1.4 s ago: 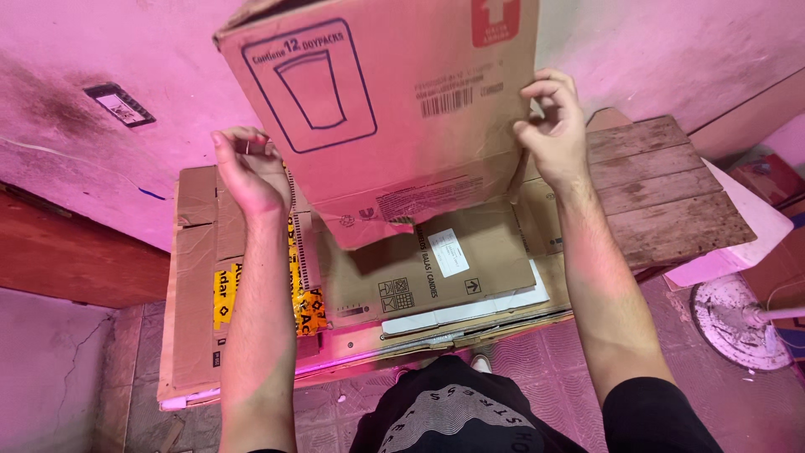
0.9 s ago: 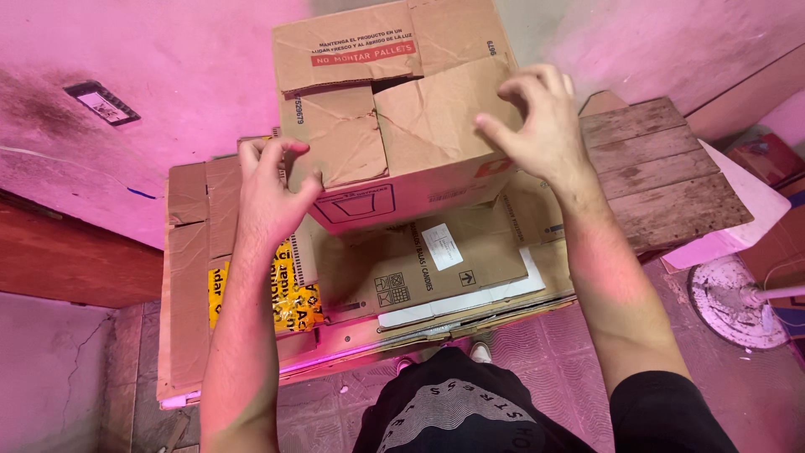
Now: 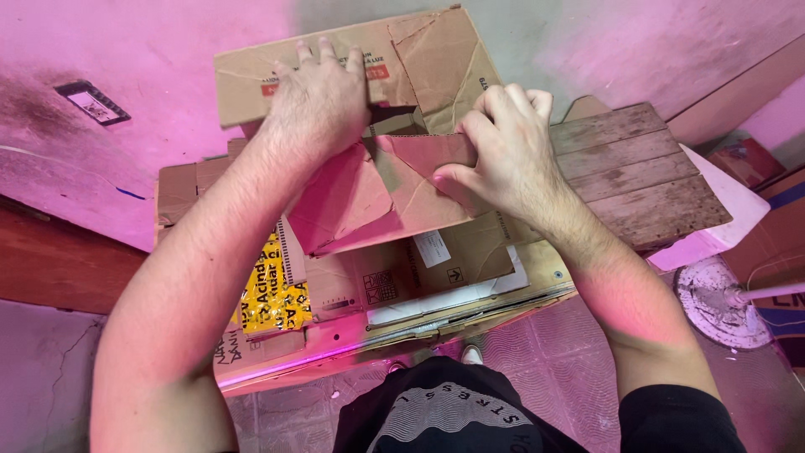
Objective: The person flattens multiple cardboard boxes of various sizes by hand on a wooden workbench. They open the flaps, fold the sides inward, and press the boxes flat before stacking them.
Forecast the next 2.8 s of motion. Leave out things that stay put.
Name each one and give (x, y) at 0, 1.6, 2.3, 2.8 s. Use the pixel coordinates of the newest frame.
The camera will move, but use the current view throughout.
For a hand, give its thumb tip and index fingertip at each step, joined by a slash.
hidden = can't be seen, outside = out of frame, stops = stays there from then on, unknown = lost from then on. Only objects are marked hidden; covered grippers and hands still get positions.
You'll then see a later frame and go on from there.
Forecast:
brown cardboard box with blue Doypacks print: (371, 132) (348, 122) (420, 209) (418, 206)
left hand: (359, 106)/(346, 59) (242, 180)/(221, 194) (330, 259)/(318, 252) (380, 243)/(362, 218)
right hand: (434, 188)/(474, 141) (465, 21)/outside (400, 226)/(406, 190) (395, 232)/(403, 196)

